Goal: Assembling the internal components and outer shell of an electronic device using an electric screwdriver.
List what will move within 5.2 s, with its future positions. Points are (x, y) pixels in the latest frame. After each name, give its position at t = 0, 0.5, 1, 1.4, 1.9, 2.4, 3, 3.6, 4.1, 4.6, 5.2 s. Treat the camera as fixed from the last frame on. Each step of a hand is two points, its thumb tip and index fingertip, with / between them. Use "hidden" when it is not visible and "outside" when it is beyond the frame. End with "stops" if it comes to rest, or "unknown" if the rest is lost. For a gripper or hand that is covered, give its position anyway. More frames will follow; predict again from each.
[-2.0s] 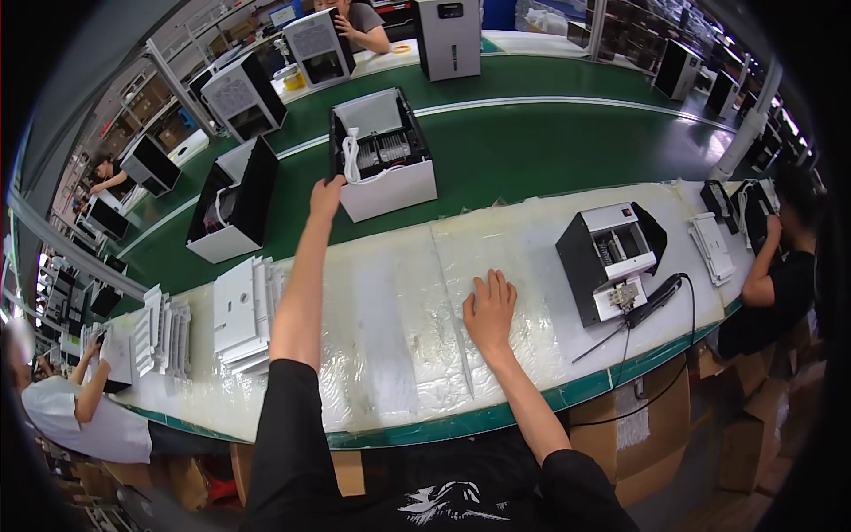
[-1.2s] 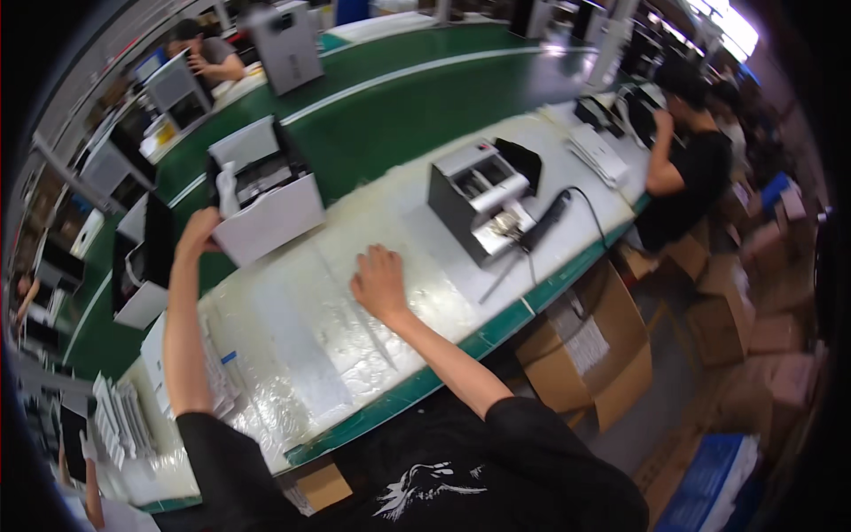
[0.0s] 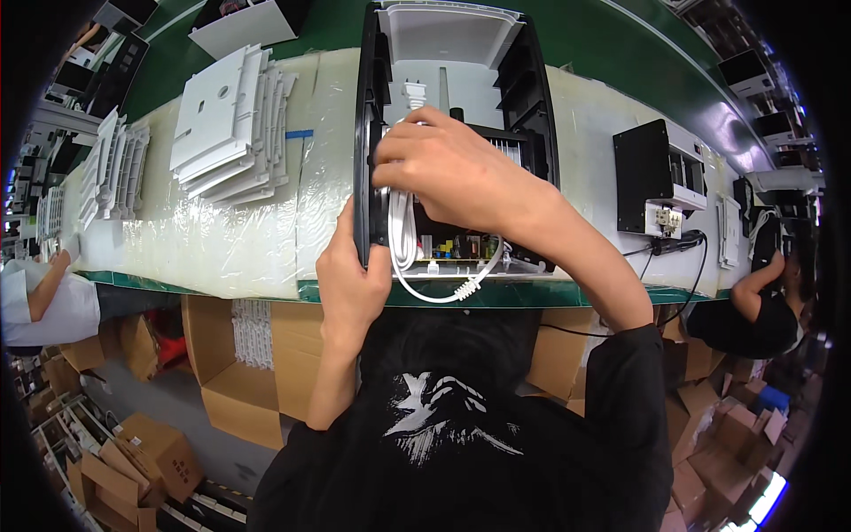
bundled white power cord: (402, 206) (413, 189) (428, 187) (634, 270) (563, 282) (554, 263) (555, 271) (535, 274) (533, 292) (533, 284) (538, 297)
white plastic divider panel: (210, 112) (210, 112) (210, 112) (210, 112) (210, 112) (210, 112) (210, 112) (210, 112) (210, 112) (217, 101) (216, 73)
left hand: (373, 245)/(355, 200) (362, 247)/(349, 206) (344, 263)/(345, 226) (408, 273)/(426, 267) (548, 261)/(564, 224) (517, 260)/(529, 244) (501, 265)/(518, 257) (499, 274)/(522, 258) (428, 239)/(454, 227) (232, 104)/(182, 97) (170, 92)/(155, 75)
right hand: (412, 187)/(386, 182) (471, 161)/(442, 146) (496, 136)/(480, 119) (638, 288)/(650, 274) (577, 275)/(606, 247) (548, 262)/(551, 262) (541, 264)/(545, 270) (543, 263)/(549, 270) (573, 265)/(555, 251) (564, 265)/(556, 254) (585, 216)/(583, 188)

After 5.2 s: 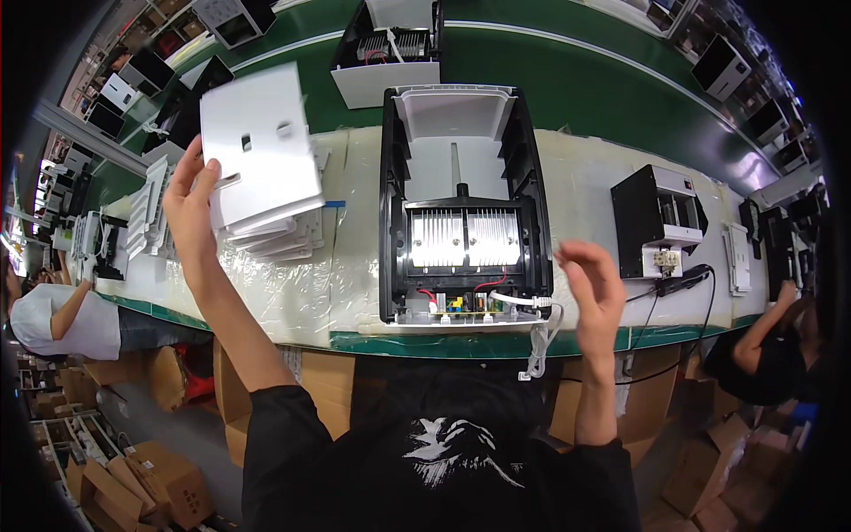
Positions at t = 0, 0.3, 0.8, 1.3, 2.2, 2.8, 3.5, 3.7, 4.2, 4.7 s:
black and white open device housing: (463, 210) (463, 210) (467, 211) (465, 214) (466, 212) (499, 241) (499, 241) (495, 242) stops
white plastic divider panel: (261, 146) (438, 120) (450, 140) (445, 152) (512, 216) stops
black electric screwdriver: (681, 282) (681, 282) (681, 282) (681, 282) (681, 282) (681, 282) (703, 309) (750, 380) (763, 341) (761, 326)
left hand: (223, 159)/(208, 141) (383, 175)/(366, 138) (395, 199)/(373, 160) (395, 202)/(384, 158) (402, 252)/(387, 189) (424, 298)/(411, 225) (428, 300)/(413, 224) (419, 300)/(406, 225) (418, 302)/(402, 225) (416, 305)/(397, 229)
right hand: (570, 266)/(568, 242) (497, 155)/(497, 119) (517, 139)/(475, 104) (514, 143)/(454, 117) (543, 194)/(546, 162) (589, 266)/(590, 239) (720, 304)/(715, 303) (770, 390)/(766, 360) (777, 398)/(768, 319) (780, 379)/(761, 308)

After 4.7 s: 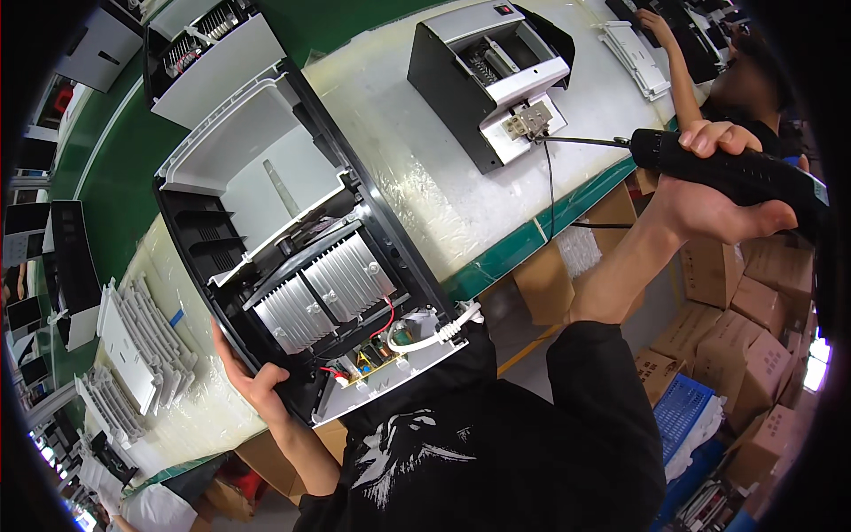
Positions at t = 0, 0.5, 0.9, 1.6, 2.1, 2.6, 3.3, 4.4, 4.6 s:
black and white open device housing: (312, 250) (312, 246) (308, 254) (312, 263) (310, 265) (313, 268) (320, 274) (313, 254) (314, 253)
black electric screwdriver: (729, 173) (592, 26) (587, 15) (715, 425) (619, 443) (579, 454) (605, 424) (736, 204) (728, 156)
left hand: (278, 373)/(220, 311) (278, 368)/(221, 307) (281, 360)/(225, 296) (283, 357)/(229, 291) (281, 358)/(228, 294) (280, 362)/(226, 300) (282, 359)/(227, 295) (289, 366)/(220, 306) (290, 368)/(218, 307)

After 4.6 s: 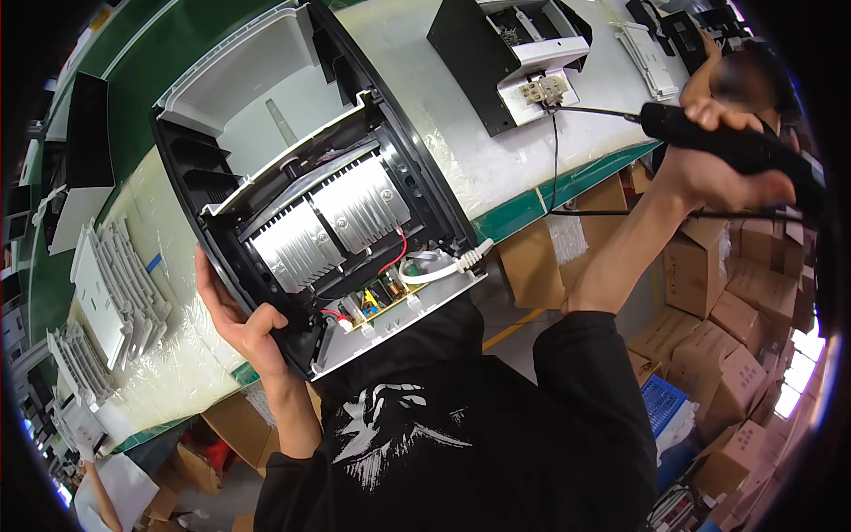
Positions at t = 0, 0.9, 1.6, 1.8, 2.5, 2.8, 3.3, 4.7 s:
black and white open device housing: (316, 190) (297, 208) (306, 218) (304, 219) (282, 224) (283, 225) (295, 219) (312, 198)
black electric screwdriver: (731, 149) hidden (402, 500) (389, 484) (351, 477) (341, 475) (402, 503) (655, 11)
left hand: (276, 314)/(204, 242) (285, 290)/(219, 226) (294, 288)/(228, 223) (295, 288)/(230, 224) (301, 279)/(216, 221) (302, 276)/(217, 218) (295, 278)/(215, 215) (273, 309)/(197, 229)

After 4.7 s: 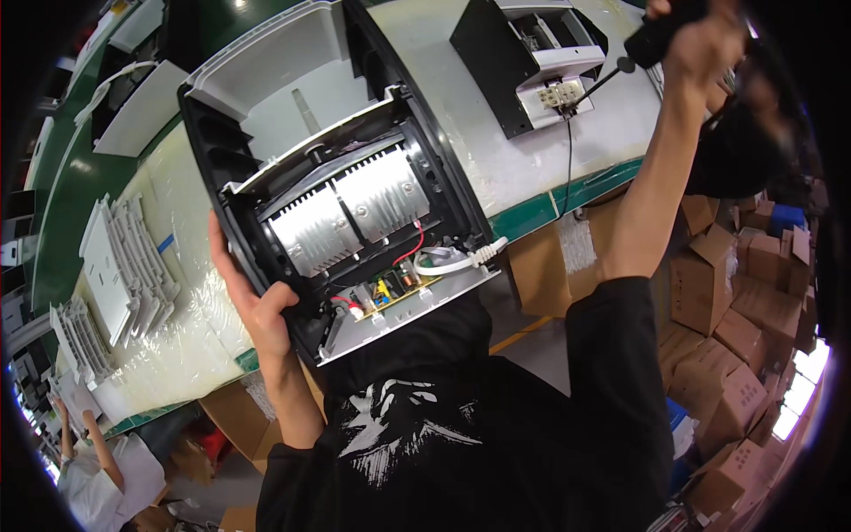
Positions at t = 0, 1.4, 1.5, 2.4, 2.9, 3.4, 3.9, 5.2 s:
black and white open device housing: (336, 184) (330, 190) (329, 189) (328, 193) stops
black electric screwdriver: (675, 24) outside outside outside (480, 7) (465, 21) (471, 32) (778, 151)
left hand: (288, 291)/(218, 205) (292, 298)/(234, 214) (291, 299)/(234, 214) unknown

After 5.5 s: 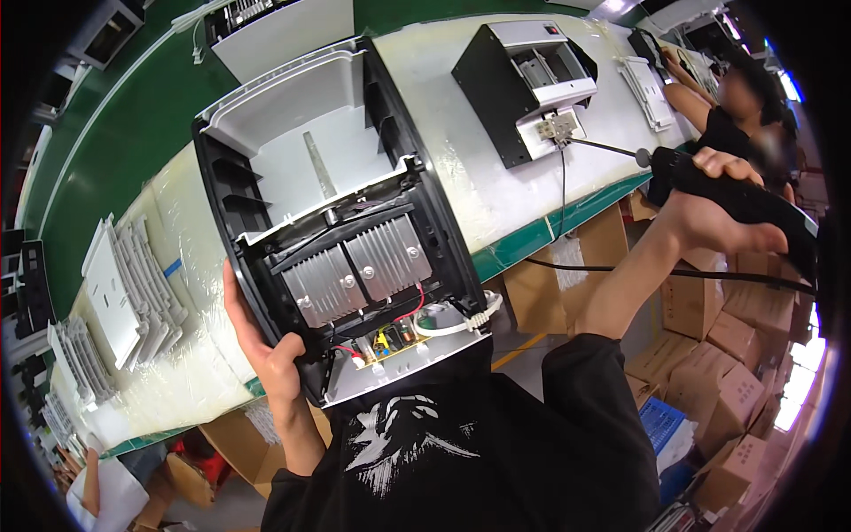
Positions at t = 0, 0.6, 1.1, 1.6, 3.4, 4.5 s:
black electric screwdriver: (734, 199) (665, 54) (731, 92) (41, 188) (59, 226) (64, 212)
left hand: (293, 345)/(230, 257) (290, 342)/(226, 255) (295, 326)/(236, 240) (303, 314)/(253, 229) (295, 333)/(254, 260) (290, 328)/(236, 250)
right hand: (775, 271)/(738, 171) (710, 10)/(674, 13) unknown

